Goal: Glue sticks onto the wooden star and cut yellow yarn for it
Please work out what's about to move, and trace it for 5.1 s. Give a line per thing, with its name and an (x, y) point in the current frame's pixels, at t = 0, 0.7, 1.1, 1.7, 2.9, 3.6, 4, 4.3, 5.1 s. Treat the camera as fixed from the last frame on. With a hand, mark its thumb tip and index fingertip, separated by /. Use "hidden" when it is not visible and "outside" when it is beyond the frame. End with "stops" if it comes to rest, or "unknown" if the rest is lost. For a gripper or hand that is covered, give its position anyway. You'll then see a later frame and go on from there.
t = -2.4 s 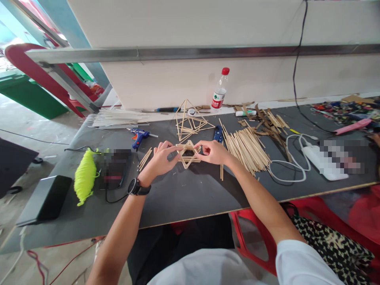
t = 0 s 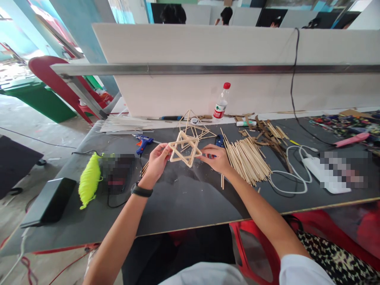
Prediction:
layered wooden six-pointed star: (185, 149) (183, 150) (183, 152) (183, 157) (184, 156) (182, 154) (178, 151) (180, 153) (188, 157)
left hand: (170, 146)/(171, 147) (172, 152)/(173, 155) (171, 154)/(177, 156) (174, 158)/(177, 160) (173, 155)/(177, 156) (168, 153)/(172, 154) (164, 153)/(166, 153) (167, 154)/(169, 156) (179, 158)/(181, 160)
right hand: (197, 157)/(197, 154) (196, 158)/(196, 158) (195, 160)/(195, 160) (198, 159)/(194, 156) (199, 155)/(198, 159) (208, 155)/(208, 159) (198, 153)/(201, 156) (196, 161)/(191, 161) (194, 160)/(187, 161)

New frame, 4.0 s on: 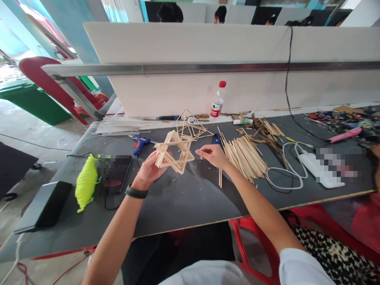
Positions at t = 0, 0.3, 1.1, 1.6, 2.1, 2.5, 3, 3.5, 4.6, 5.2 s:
layered wooden six-pointed star: (174, 151) (176, 153) (185, 157) (185, 157) (184, 156) (170, 147) (170, 156) (181, 156) (182, 157) (173, 151)
short wooden stick: hidden hidden hidden hidden hidden (209, 132) (191, 156) (189, 160) hidden hidden
left hand: (160, 153)/(162, 154) (163, 155)/(165, 156) (175, 158)/(177, 159) (177, 158)/(177, 161) (175, 156)/(177, 157) (158, 150)/(161, 148) (157, 157)/(159, 159) (170, 156)/(174, 155) (173, 158)/(174, 159) (160, 152)/(161, 150)
right hand: (195, 153)/(198, 156) (193, 160)/(188, 160) (190, 160)/(184, 160) (189, 162)/(186, 165) (191, 161)/(193, 164) (211, 139)/(211, 143) (193, 156)/(190, 155) (189, 164)/(183, 159) (186, 166)/(182, 166) (203, 147)/(202, 154)

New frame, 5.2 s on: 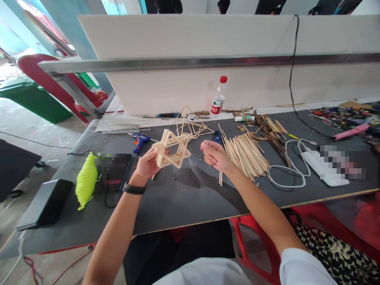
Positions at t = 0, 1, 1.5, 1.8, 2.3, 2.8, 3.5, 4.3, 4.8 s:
layered wooden six-pointed star: (172, 149) (170, 145) (170, 157) (182, 164) (183, 167) stops
short wooden stick: hidden (187, 181) (196, 159) (203, 139) (197, 142) (191, 148) (188, 152) (160, 152) (152, 156)
left hand: (160, 150)/(161, 148) (159, 146)/(159, 145) (160, 160)/(160, 158) (173, 166)/(173, 163) (134, 181)/(139, 175) (157, 184)/(156, 175) (172, 150)/(175, 148) (158, 158)/(157, 162) (145, 149)/(148, 152)
right hand: (203, 145)/(202, 152) (189, 174)/(187, 173) (201, 160)/(201, 161) (208, 142)/(207, 144) (202, 144)/(202, 147) (197, 148)/(199, 153) (195, 151)/(193, 150) (203, 146)/(202, 145) (203, 147)/(201, 147)

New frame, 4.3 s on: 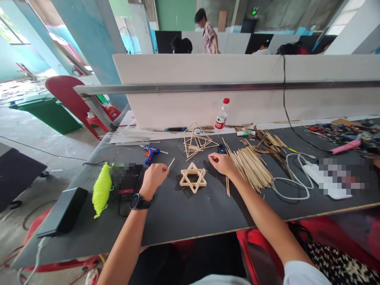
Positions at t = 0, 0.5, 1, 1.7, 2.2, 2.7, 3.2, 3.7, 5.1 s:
skein of yellow yarn: (102, 189) (102, 189) (119, 173) (159, 135) (166, 132) (169, 133) (159, 133) (134, 136) (134, 135)
left hand: (167, 170)/(166, 174) (157, 161)/(159, 164) unknown
right hand: (210, 158)/(208, 158) (209, 160)/(208, 159) (212, 157)/(211, 157) (178, 136)/(177, 135) (174, 142)/(170, 133) (187, 119)/(188, 123) (216, 107)/(216, 111) (250, 109)/(249, 111) (156, 156)/(161, 151)

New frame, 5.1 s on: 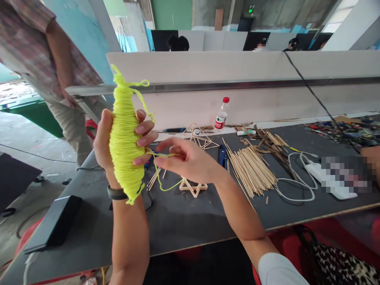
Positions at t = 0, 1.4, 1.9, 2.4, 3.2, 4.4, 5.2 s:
skein of yellow yarn: (126, 140) (139, 140) (143, 136) (140, 135) (121, 137) (113, 128) (132, 120)
left hand: (106, 105)/(134, 112) (133, 113)/(152, 112) (136, 114)/(153, 112) (132, 115)/(143, 112) (118, 120)/(127, 114) (99, 118)/(117, 117) (119, 113)/(138, 116)
right hand: (152, 163)/(158, 156) (195, 110)/(179, 120) (228, 102)/(220, 99) (250, 112)/(244, 106) (262, 119)/(258, 112) unknown

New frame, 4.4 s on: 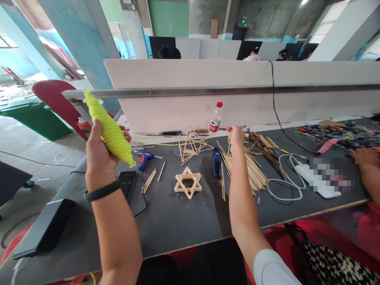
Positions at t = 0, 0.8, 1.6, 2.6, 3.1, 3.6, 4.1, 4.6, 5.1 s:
skein of yellow yarn: (109, 131) (128, 124) (141, 135) (147, 131) (146, 132) (148, 133) (148, 135) (147, 135) (133, 136)
left hand: (96, 121)/(114, 120) (116, 117)/(134, 119) (140, 124)/(150, 126) (140, 120)/(154, 123) (139, 117)/(156, 122) (146, 124)/(156, 123) (145, 124)/(157, 124) (142, 124)/(156, 122) (129, 125)/(141, 119)

